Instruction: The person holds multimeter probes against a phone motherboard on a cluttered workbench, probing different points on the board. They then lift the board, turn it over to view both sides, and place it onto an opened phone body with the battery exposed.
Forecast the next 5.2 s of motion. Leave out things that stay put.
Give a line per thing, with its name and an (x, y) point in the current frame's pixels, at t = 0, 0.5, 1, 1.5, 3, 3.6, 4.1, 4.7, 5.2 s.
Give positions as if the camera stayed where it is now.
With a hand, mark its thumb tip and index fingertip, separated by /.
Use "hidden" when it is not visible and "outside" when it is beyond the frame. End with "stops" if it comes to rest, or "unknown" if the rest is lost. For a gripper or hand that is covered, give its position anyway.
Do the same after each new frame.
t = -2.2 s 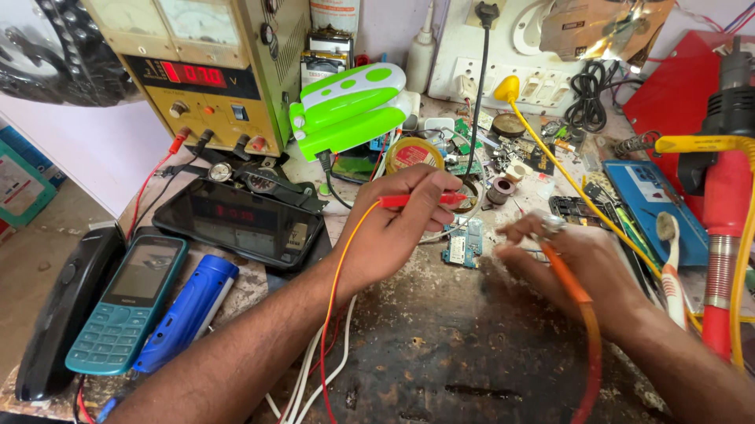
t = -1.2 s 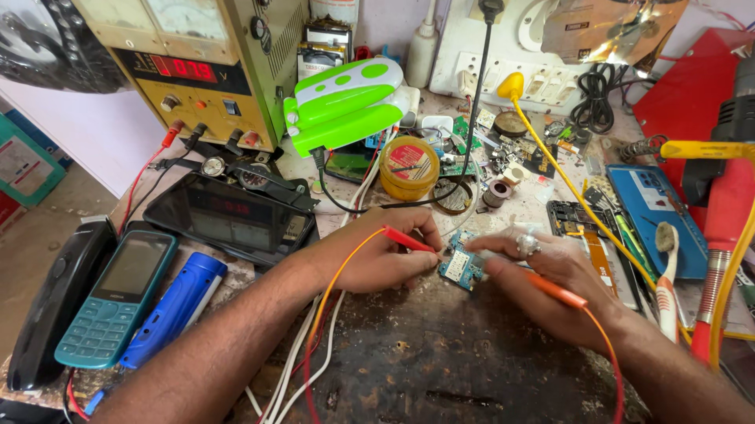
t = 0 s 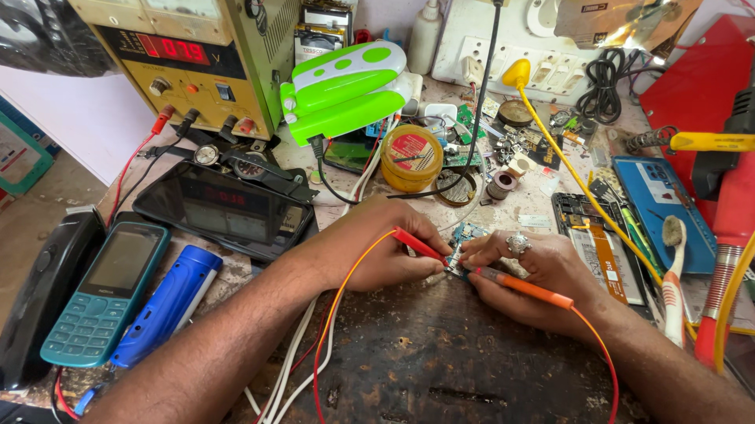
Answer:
orange test probe with LED tip: (526, 289) (522, 287) (564, 258) (560, 262) (566, 254) (575, 258) (582, 243) (575, 243) (571, 244)
right hand: (476, 277)/(476, 265) (473, 277)/(473, 263) (504, 285)/(502, 278) (502, 284)/(499, 281) (510, 277)/(506, 272) (517, 279)/(516, 274) (528, 255)/(523, 248) (521, 247)/(522, 244) (518, 249)/(521, 247)

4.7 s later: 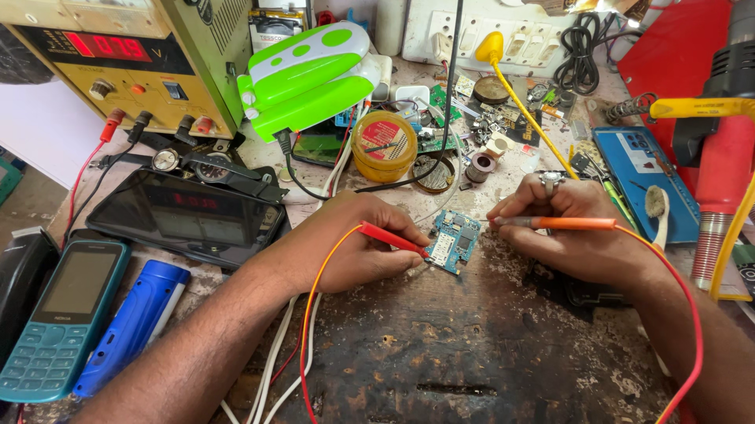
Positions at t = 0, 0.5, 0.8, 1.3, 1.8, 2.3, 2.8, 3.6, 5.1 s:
orange test probe with LED tip: (562, 223) (558, 223) (558, 222) (557, 224) (554, 224) (557, 225) (559, 225) (560, 253) (555, 248)
right hand: (507, 231)/(509, 227) (505, 233)/(508, 230) (505, 232)/(508, 229) (505, 233)/(511, 231) (500, 233)/(501, 229) (504, 235)/(505, 231) (504, 233)/(502, 226) (505, 268)/(500, 257) (504, 270)/(509, 266)

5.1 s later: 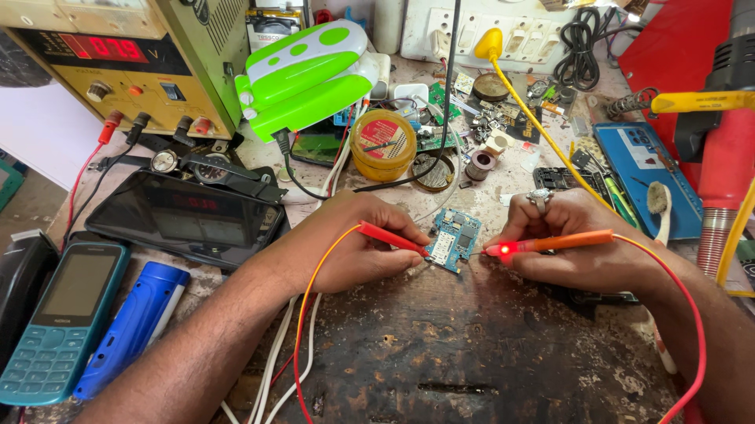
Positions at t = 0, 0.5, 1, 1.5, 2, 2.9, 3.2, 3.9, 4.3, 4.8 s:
red test probe: (390, 238) (391, 238) (390, 239) (382, 218) (380, 211) (381, 212) (380, 223) (387, 219) (390, 226) (402, 232)
orange test probe with LED tip: (557, 241) (553, 240) (577, 219) (514, 253) (499, 257) (516, 312) (508, 297) (498, 281) (508, 293) (486, 296)
blue phone motherboard: (453, 240) (453, 240) (453, 240) (450, 234) (446, 238) (440, 267) (444, 269) (453, 263) (462, 279) (456, 270)
left hand: (413, 263)/(422, 246) (411, 264)/(420, 246) (412, 266)/(417, 249) (419, 240)/(423, 219) (430, 226)/(419, 231) (428, 229)/(407, 234) (426, 241)/(414, 239) (444, 250)/(419, 254) (444, 256)/(426, 252) (432, 260)/(430, 241)
right hand: (506, 264)/(511, 260) (506, 262)/(504, 257) (507, 216)/(500, 208) (460, 271)/(483, 221) (452, 271)/(467, 222) (473, 324)/(475, 271) (466, 307)/(472, 254) (443, 301)/(479, 238) (465, 314)/(465, 249) (441, 314)/(468, 248)

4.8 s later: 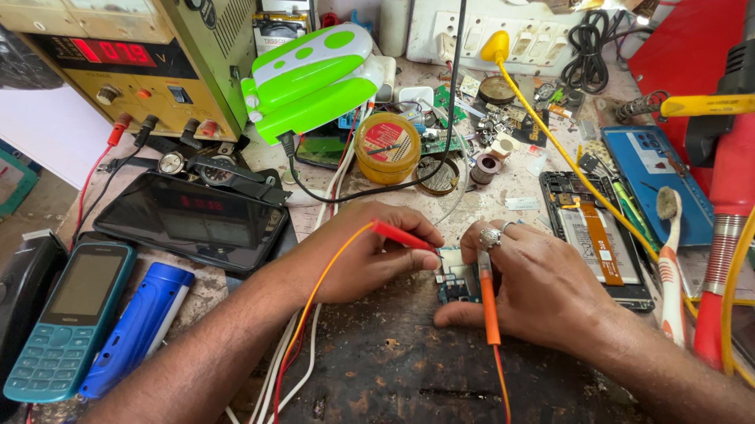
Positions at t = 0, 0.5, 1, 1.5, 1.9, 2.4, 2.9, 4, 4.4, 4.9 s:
red test probe: (402, 237) (399, 228) (396, 226) (399, 228) (400, 226) (396, 220) (396, 220) (399, 227) stops
orange test probe with LED tip: (488, 303) (514, 291) (560, 237) (560, 262) (561, 259) (563, 261) (562, 262) (558, 261) (555, 258) (561, 248)
right hand: (442, 321)/(470, 253) (470, 293)/(477, 243) (503, 252)/(502, 242) (505, 270)/(496, 255) (509, 270)/(498, 258) (510, 272)/(497, 257) (505, 274)/(495, 254) (505, 274)/(496, 255) (505, 271)/(496, 258) (501, 262)/(495, 249)

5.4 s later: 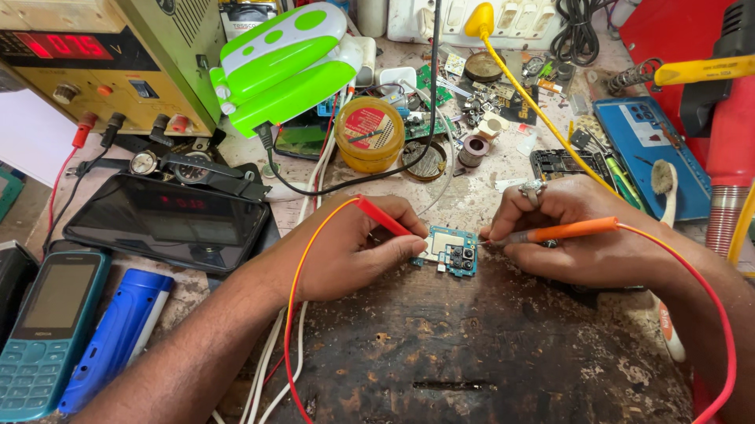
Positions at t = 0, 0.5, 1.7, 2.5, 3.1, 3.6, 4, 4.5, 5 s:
orange test probe with LED tip: (563, 231) (563, 230) (562, 230) (562, 229) (557, 231) (565, 233) (551, 269) (577, 248) (585, 212)
left hand: (422, 248)/(416, 240) (423, 249)/(417, 241) (420, 249)/(417, 240) (424, 249)/(415, 242) (423, 248)/(409, 244) (423, 247)/(415, 239) (423, 248)/(412, 240) (431, 242)/(423, 237) (423, 209)/(426, 177)
right hand: (508, 253)/(501, 239) (507, 256)/(500, 243) (504, 255)/(498, 246) (500, 253)/(496, 246) (502, 253)/(499, 244) (499, 253)/(497, 240) (494, 279)/(485, 259) (495, 258)/(488, 250) (510, 205)/(507, 189)

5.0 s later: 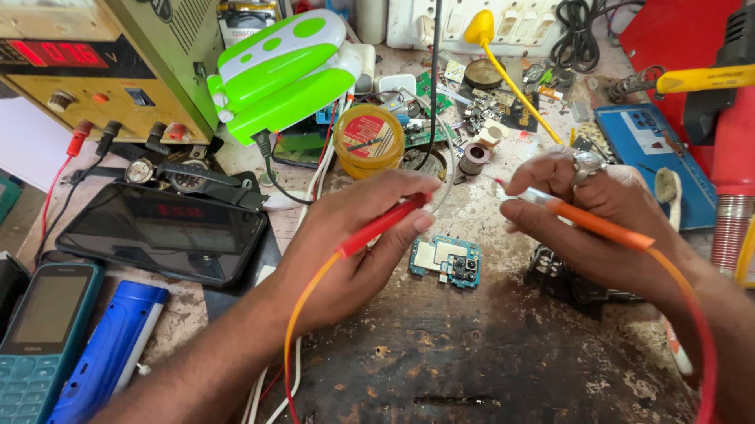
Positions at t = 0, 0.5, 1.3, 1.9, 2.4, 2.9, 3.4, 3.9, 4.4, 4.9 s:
red test probe: (382, 224) (423, 267) (517, 208) (586, 165) stops
orange test probe with LED tip: (590, 220) (451, 259) (582, 172) (629, 201) stops
blue phone motherboard: (445, 260) (445, 260) (444, 278) (430, 254) (453, 264) (468, 257) (477, 256) (479, 259) (473, 258) (477, 250)
left hand: (425, 221)/(428, 187) (399, 232)/(410, 188) (434, 301)/(445, 217) (436, 281)/(449, 218) (440, 252)/(449, 235) (442, 246)/(446, 234) (440, 241)/(445, 241) (439, 248)/(442, 253) (433, 251)/(432, 248) (442, 241)/(444, 234)
right hand: (514, 214)/(511, 198) (438, 321)/(430, 216) (534, 238)/(526, 207) (472, 277)/(457, 246) (490, 254)/(467, 240) (485, 272)/(468, 241) (493, 265)/(477, 250) (494, 261)/(467, 245) (496, 270)/(479, 250) (496, 262)/(477, 238)

